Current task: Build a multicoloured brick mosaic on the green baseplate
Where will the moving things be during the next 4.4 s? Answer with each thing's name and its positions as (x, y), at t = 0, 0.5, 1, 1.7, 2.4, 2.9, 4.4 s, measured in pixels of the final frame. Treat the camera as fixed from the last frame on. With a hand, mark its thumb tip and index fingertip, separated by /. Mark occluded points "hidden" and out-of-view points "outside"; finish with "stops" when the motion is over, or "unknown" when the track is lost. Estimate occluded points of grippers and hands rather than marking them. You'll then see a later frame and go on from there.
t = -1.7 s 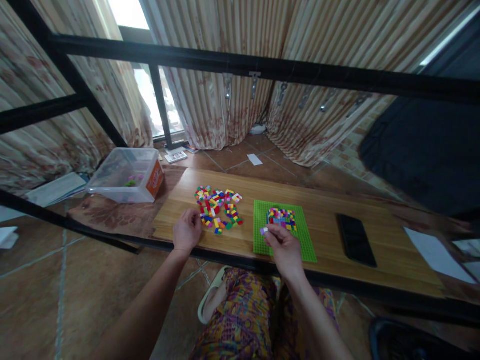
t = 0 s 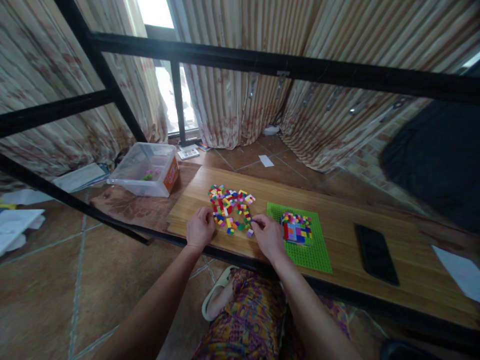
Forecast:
right hand: (254, 222)/(249, 222) (259, 231)/(251, 233) (257, 232)/(249, 234) (255, 234)/(247, 236) (254, 233)/(247, 234) (255, 230)/(247, 228) (255, 231)/(247, 230)

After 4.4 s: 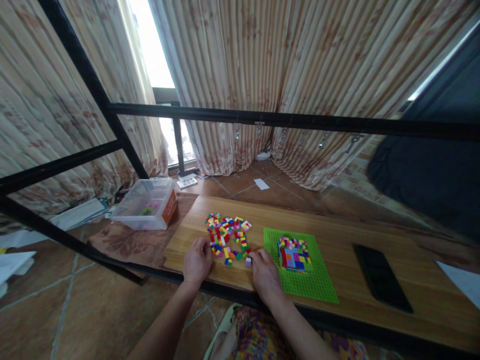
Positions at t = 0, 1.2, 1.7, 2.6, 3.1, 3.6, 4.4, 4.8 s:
right hand: (255, 260)/(247, 259) (257, 263)/(245, 258) (257, 264)/(245, 260) (257, 267)/(245, 260) (258, 265)/(245, 260) (256, 263)/(248, 257) (239, 246)/(237, 246) (221, 261)/(217, 265)

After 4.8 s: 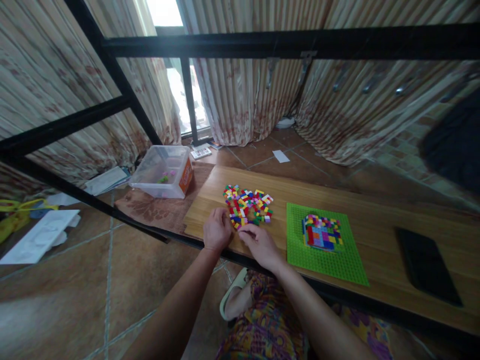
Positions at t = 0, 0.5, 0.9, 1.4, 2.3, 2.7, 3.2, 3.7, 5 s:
small purple brick: hidden (256, 233) (262, 242) (344, 240) (344, 227) (338, 224) (339, 224) hidden hidden
left hand: (224, 216)/(228, 214) (224, 207)/(228, 201) (225, 206)/(229, 205) (227, 204)/(228, 202) (228, 203)/(228, 203) (227, 204)/(228, 202) (227, 203)/(228, 202) (221, 201)/(221, 199) (292, 248)/(288, 241)
right hand: (240, 233)/(235, 235) (257, 235)/(251, 233) (261, 243)/(259, 241) (347, 240)/(339, 235) (346, 227)/(339, 225) (343, 225)/(334, 224) (342, 226)/(332, 224) (360, 250)/(351, 242) (361, 242)/(353, 240)

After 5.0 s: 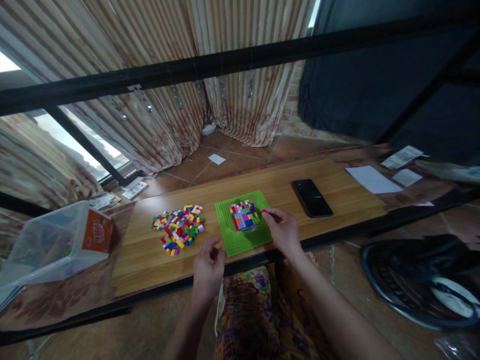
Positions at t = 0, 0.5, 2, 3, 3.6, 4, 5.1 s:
left hand: (223, 248)/(221, 242) (224, 249)/(228, 245) (224, 250)/(229, 247) (225, 253)/(231, 250) (161, 262)/(161, 254) (170, 256)/(169, 248) (209, 269)/(212, 263)
right hand: (263, 213)/(262, 213) (255, 209)/(253, 209) (253, 211)/(250, 210) (251, 205)/(255, 206) (263, 214)/(266, 214) (262, 216)/(265, 216) (213, 264)/(209, 262)

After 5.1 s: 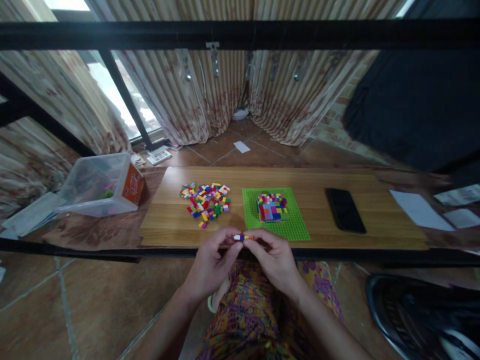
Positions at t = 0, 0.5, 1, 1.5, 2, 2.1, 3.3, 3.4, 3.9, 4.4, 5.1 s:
small yellow brick: (247, 237) (251, 243) (277, 228) (293, 212) (288, 205) (287, 205) (283, 204) (283, 204) hidden hidden hidden
small white brick: (237, 237) (241, 241) (231, 226) (228, 219) (227, 219) (227, 220) (227, 220) (227, 219) (229, 221) (230, 221) (289, 215)
left hand: (241, 244)/(243, 239) (247, 243)/(248, 249) (234, 228)/(235, 231) (230, 221)/(229, 222) (230, 222)/(230, 221) (230, 222)/(230, 222) (230, 222)/(230, 221) (230, 222)/(230, 222) (230, 223)/(232, 223) (228, 223)/(233, 219) (231, 226)/(232, 222)
right hand: (246, 241)/(240, 238) (251, 246)/(248, 250) (277, 232)/(273, 230) (296, 210)/(293, 212) (289, 204)/(287, 205) (288, 203)/(287, 205) (286, 204)/(284, 206) (285, 206)/(284, 205) (254, 225)/(246, 222) (232, 223)/(225, 218) (290, 216)/(288, 215)

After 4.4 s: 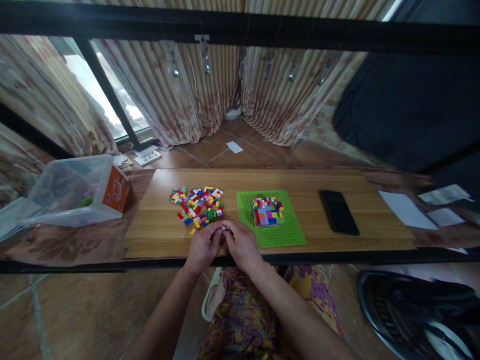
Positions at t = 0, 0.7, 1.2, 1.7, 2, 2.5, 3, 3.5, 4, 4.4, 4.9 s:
small white brick: (223, 228) (285, 221) (283, 212) (283, 212) (281, 213) hidden hidden hidden hidden hidden hidden
right hand: (226, 231)/(218, 226) (286, 221)/(284, 220) (284, 214)/(282, 212) (284, 214)/(287, 203) (283, 214)/(286, 204) (285, 212)/(286, 209) (281, 205)/(279, 208) (281, 204)/(278, 208) (266, 237)/(290, 222) (263, 240)/(288, 217) (288, 239)/(273, 207)

